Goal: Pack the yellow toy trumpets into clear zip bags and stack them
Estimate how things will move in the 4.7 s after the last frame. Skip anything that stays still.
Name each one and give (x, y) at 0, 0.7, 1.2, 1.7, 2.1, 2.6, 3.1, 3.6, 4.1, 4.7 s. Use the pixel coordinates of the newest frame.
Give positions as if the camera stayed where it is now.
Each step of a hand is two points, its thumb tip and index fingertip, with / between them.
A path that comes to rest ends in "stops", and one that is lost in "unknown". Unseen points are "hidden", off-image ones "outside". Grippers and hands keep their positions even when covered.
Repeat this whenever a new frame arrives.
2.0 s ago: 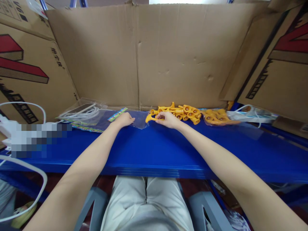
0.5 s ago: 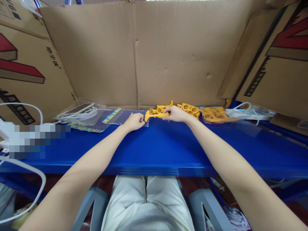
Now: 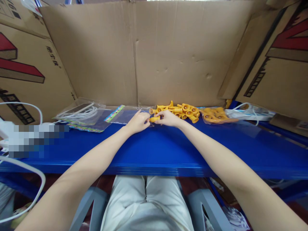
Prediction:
clear zip bag with colorful header: (126, 116) (133, 117) (143, 114) (150, 119) (143, 120) (135, 119) stops
yellow toy trumpet: (152, 119) (146, 119) (147, 117) (143, 120) (135, 124) (130, 122) stops
left hand: (148, 122)/(148, 124) (120, 115)/(120, 114) (130, 113)/(131, 109) (135, 116)/(137, 113) (131, 118)/(132, 113) (124, 113)/(121, 105) (128, 115)/(127, 113) stops
right hand: (155, 122)/(153, 120) (154, 121)/(153, 118) (154, 119)/(153, 116) (154, 122)/(150, 120) (152, 122)/(148, 119) (169, 118)/(167, 114) (171, 117)/(170, 114) (169, 112)/(171, 110) (167, 115)/(165, 110) (166, 117)/(162, 113)

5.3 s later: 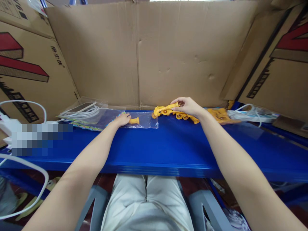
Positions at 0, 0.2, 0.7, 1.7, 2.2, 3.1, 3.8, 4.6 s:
clear zip bag with colorful header: (136, 119) (136, 119) (138, 121) (146, 125) (146, 122) (140, 120) stops
yellow toy trumpet: (132, 121) (132, 121) (132, 121) (140, 128) (141, 127) (134, 124) stops
yellow toy trumpet: (166, 108) (163, 115) (154, 116) (149, 121) (146, 119) (138, 117) stops
left hand: (130, 115)/(130, 114) (130, 115)/(130, 114) (132, 116)/(132, 115) (143, 118)/(142, 116) (143, 117)/(141, 115) (134, 115)/(132, 113) stops
right hand: (171, 110)/(170, 105) (170, 115)/(167, 110) (158, 118)/(158, 114) (151, 122)/(151, 120) (149, 124)/(149, 116) (165, 118)/(163, 110) (161, 113)/(159, 110) (166, 109)/(165, 108)

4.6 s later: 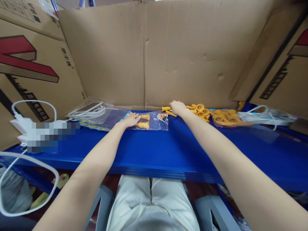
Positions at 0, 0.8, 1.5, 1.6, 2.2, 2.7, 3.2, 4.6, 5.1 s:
yellow toy trumpet: (174, 110) (178, 99) (175, 123) (175, 123) (173, 121) (167, 121) (162, 120) (156, 121) (152, 119)
left hand: (140, 116)/(138, 114) (140, 116)/(138, 114) (140, 116)/(138, 114) (140, 116)/(139, 114) (140, 117)/(139, 115) (144, 116)/(144, 119) (144, 115)/(144, 121) (137, 111)/(137, 115) (142, 111)/(144, 116)
right hand: (172, 109)/(170, 108) (176, 92)/(180, 88) (165, 122)/(163, 120) (167, 123)/(166, 121) (174, 123)/(173, 124) (167, 122)/(167, 121) (163, 122)/(164, 121) (164, 118)/(162, 118) (163, 121)/(162, 115)

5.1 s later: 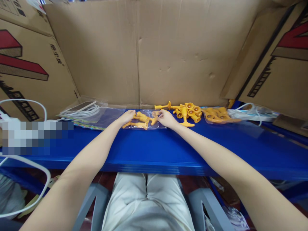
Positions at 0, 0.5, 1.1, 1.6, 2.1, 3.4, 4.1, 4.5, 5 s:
yellow toy trumpet: (185, 118) (185, 118) (185, 118) (185, 118) (184, 120) (165, 119) (153, 121) (152, 123) (147, 122)
left hand: (137, 110)/(139, 115) (138, 111)/(140, 111) (141, 115)/(142, 112) (142, 115)/(141, 112) (140, 112)/(140, 111) (140, 113)/(140, 111) (142, 111)/(142, 109) (142, 112)/(141, 110) (138, 112)/(139, 109)
right hand: (157, 120)/(156, 113) (155, 123)/(151, 118) (152, 125)/(146, 125) (154, 124)/(144, 121) (176, 113)/(175, 111) (168, 122)/(167, 121) (155, 124)/(156, 124) (160, 120)/(160, 122) (156, 119)/(154, 119)

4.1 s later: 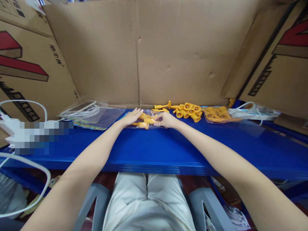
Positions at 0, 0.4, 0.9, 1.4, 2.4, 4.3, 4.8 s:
yellow toy trumpet: (153, 121) (152, 122) (147, 122) (147, 122) (147, 122) hidden hidden
yellow toy trumpet: (180, 113) (180, 113) (180, 113) (180, 112) (178, 109) (148, 119) (147, 119)
left hand: (142, 111)/(142, 109) (142, 112)/(141, 110) (138, 112)/(140, 109) (137, 114)/(138, 110) (137, 114)/(139, 110) unknown
right hand: (155, 124)/(156, 124) (160, 120)/(160, 122) (156, 119)/(154, 119) (174, 115)/(172, 112) (178, 110)/(180, 107) (152, 122)/(152, 119) (154, 118)/(156, 119)

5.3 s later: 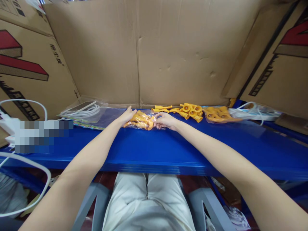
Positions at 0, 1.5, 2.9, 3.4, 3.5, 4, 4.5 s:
clear zip bag with colorful header: (143, 120) (151, 127) (145, 133) stops
left hand: (136, 108)/(132, 105) (139, 110)/(140, 113) (136, 118)/(135, 115) (133, 118)/(134, 115) (133, 119)/(134, 117) (132, 119)/(133, 120) (133, 117)/(134, 120)
right hand: (152, 121)/(154, 117) (164, 114)/(165, 117) (161, 117)/(162, 115) (160, 119)/(161, 117) (161, 120)/(161, 118) (166, 121)/(162, 122) (155, 118)/(162, 121)

